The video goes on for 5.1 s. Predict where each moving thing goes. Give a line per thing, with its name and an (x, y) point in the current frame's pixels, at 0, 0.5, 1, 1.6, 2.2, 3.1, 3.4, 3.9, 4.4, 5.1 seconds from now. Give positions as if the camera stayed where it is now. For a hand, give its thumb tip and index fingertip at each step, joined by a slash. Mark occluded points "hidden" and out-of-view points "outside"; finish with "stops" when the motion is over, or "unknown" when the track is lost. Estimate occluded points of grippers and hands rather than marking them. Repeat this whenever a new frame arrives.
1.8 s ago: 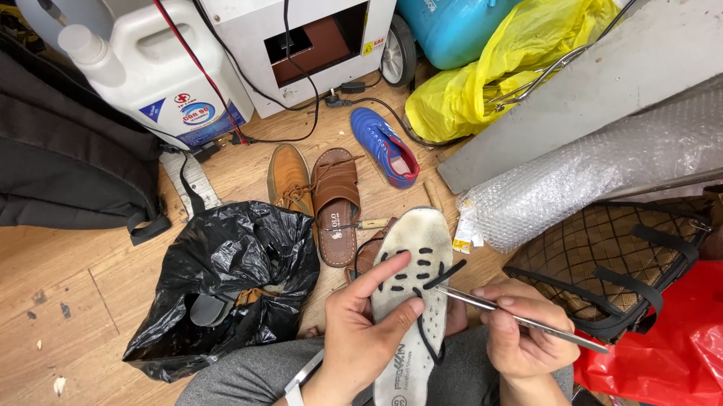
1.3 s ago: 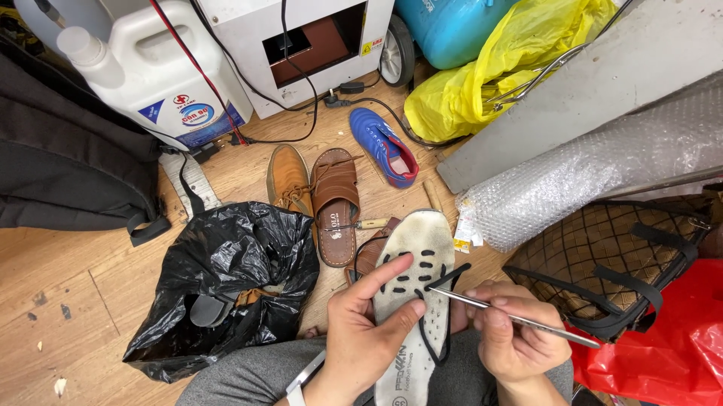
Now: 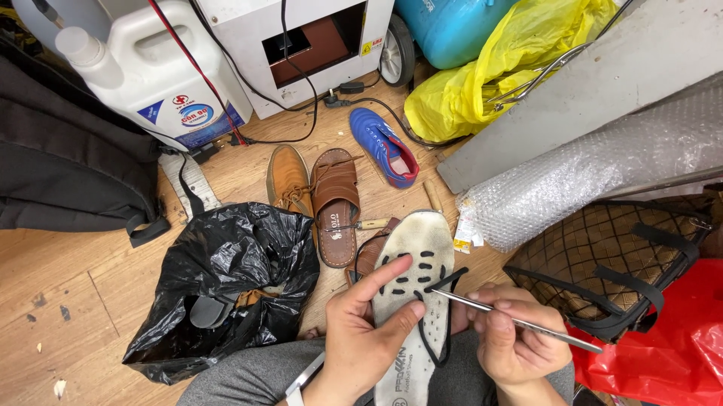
long metal tweezers: (516, 320) (514, 324) (521, 314) (513, 321) (508, 334) (513, 326) (510, 332) (511, 341) (509, 341) (514, 329)
black shoelace: (450, 279) (451, 279) (451, 279) (453, 281) (454, 283) (450, 281) (450, 285) (450, 291) (453, 294) (454, 285)
right hand: (495, 313)/(506, 310) (489, 317)/(499, 311) (506, 309)/(512, 302) (496, 316)/(506, 310) (481, 324)/(491, 316) (494, 318)/(504, 312) (486, 324)/(496, 316) (480, 327)/(493, 323) (476, 328)/(487, 322) (485, 317)/(496, 312)

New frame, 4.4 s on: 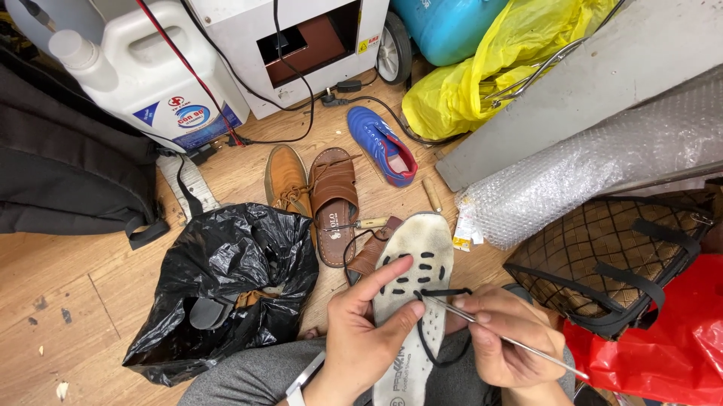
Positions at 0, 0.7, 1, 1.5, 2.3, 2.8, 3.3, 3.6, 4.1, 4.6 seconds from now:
long metal tweezers: (506, 338) (511, 326) (509, 332) (511, 334) (507, 332) (523, 335) (520, 324) (521, 331) (517, 328) (504, 318)
black shoelace: (450, 292) (451, 283) (451, 285) (449, 282) (447, 278) (443, 278) (446, 293) (446, 297) (440, 279) (444, 269)
left hand: (419, 311)/(413, 264) (419, 310)/(413, 261) (420, 310)/(414, 261) (418, 308)/(410, 260) (417, 307)/(412, 259) (416, 307)/(408, 256) (418, 314)/(415, 265) (415, 315)/(418, 265) (411, 302)/(404, 254) (415, 298)/(400, 249)
right hand: (473, 326)/(484, 319) (482, 315)/(493, 309) (474, 318)/(489, 315) (479, 320)/(495, 315) (478, 316)/(488, 314) (490, 322)/(500, 315) (494, 321)/(500, 315) (494, 325)/(497, 322) (487, 327)/(495, 316) (488, 313)/(499, 306)

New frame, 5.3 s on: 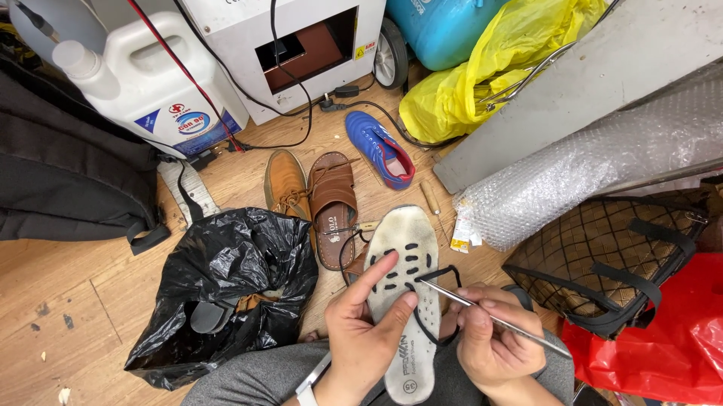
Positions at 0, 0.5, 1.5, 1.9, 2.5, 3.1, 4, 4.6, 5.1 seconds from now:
white perforated insole: (404, 304) (404, 305) (405, 305) (404, 305) (407, 306) (410, 310) (421, 324) stops
long metal tweezers: (496, 319) (483, 327) (497, 321) (491, 331) (497, 336) (501, 329) (510, 360) (515, 353) (501, 364)
black shoelace: (442, 272) (443, 272) (445, 272) (444, 273) (444, 273) (450, 276) (468, 294) stops
left hand: (412, 303)/(397, 256) (411, 301)/(396, 255) (412, 303)/(397, 256) (412, 304)/(397, 258) (413, 306)/(399, 257) (417, 308)/(405, 260) (428, 321)/(415, 269) (435, 321)/(419, 270) (434, 320)/(419, 270)
right hand: (476, 310)/(491, 304) (455, 315)/(471, 310) (475, 313)/(492, 307) (463, 318)/(481, 315) (470, 320)/(486, 319) (476, 317)/(492, 315) (484, 341)/(505, 340) (489, 332)/(510, 335) (473, 340)/(491, 342)

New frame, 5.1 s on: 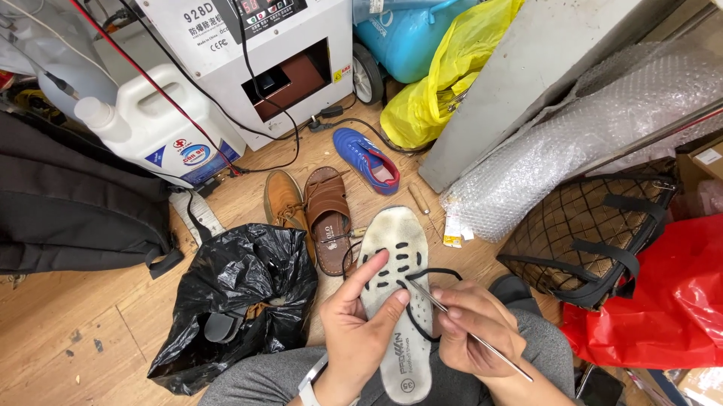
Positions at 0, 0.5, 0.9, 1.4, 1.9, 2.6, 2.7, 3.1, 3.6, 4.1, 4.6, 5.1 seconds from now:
white perforated insole: (399, 304) (395, 303) (392, 302) (390, 301) (388, 301) (388, 300) (389, 300) (387, 299) (389, 302) (404, 390) outside outside
long metal tweezers: (468, 329) (480, 317) (476, 311) (468, 314) (473, 310) (474, 303) (471, 307) (466, 331) (470, 332) (502, 397) outside outside
black shoelace: (438, 270) (434, 271) (429, 268) (424, 271) (424, 270) (422, 271) (422, 271) (424, 275) (429, 272) (439, 348) outside outside
left hand: (408, 299)/(389, 254) (403, 300)/(384, 255) (399, 299)/(383, 256) (398, 298)/(382, 255) (396, 296)/(378, 254) (397, 297)/(379, 253) (395, 297)/(379, 253) (396, 297)/(378, 253) (398, 300)/(380, 257) (412, 385)/(387, 337) outside outside
right hand: (444, 312)/(456, 310) (456, 307)/(469, 304) (455, 305)/(469, 295) (441, 306)/(452, 300) (451, 300)/(463, 296) (454, 299)/(467, 292) (447, 302)/(462, 295) (439, 317)/(452, 310) (448, 324)/(460, 316) (473, 389)/(487, 383) outside outside

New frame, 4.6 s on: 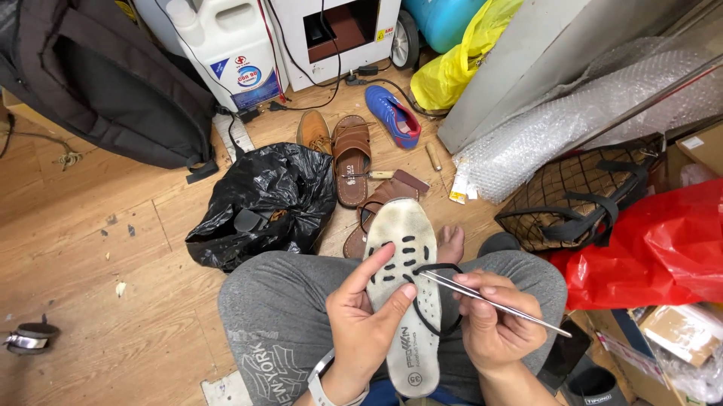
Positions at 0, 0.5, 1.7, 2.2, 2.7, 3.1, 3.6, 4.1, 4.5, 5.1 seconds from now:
white perforated insole: (406, 298) (376, 320) (389, 210) (413, 195) (407, 196) (394, 192) (403, 200) (407, 200) stops
long metal tweezers: (495, 303) (473, 327) (453, 212) (480, 201) (464, 206) (476, 189) (475, 194) (475, 193) (471, 198) (476, 189)
black shoelace: (442, 266) (416, 291) (415, 188) (438, 178) (433, 182) (422, 177) (430, 183) (433, 176) stops
left hand: (413, 294)/(395, 249) (385, 317)/(367, 269) (395, 212)/(381, 179) (418, 199)/(404, 168) (412, 200)/(399, 168) (401, 194)/(385, 164) (408, 204)/(397, 172) (412, 203)/(401, 172) stops
right hand: (478, 302)/(489, 294) (450, 326)/(462, 315) (441, 214)/(450, 204) (467, 200)/(476, 193) (441, 203)/(452, 197) (461, 191)/(468, 182) (452, 200)/(458, 191) (453, 196)/(458, 189) (449, 199)/(453, 193) (456, 190)/(456, 188)

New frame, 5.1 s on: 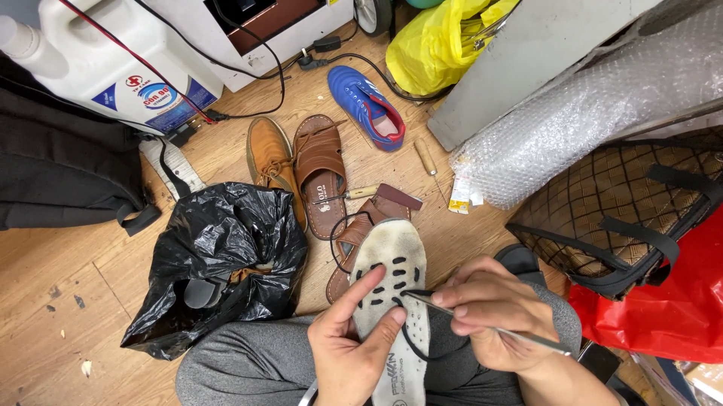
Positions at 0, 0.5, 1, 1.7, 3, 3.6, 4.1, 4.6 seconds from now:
long metal tweezers: (489, 325) (495, 330) (493, 342) (489, 329) (486, 337) (495, 328) (496, 338) (499, 332)
black shoelace: (424, 294) (424, 302) (424, 304) (423, 302) (424, 301) (421, 303) (419, 304) (416, 356)
right hand: (458, 327)/(458, 318) (467, 331)/(473, 325) (461, 348)/(463, 339) (455, 332)/(460, 325) (456, 337)/(455, 331) (471, 334)/(471, 323) (463, 338)/(463, 332) (473, 337)/(477, 329)

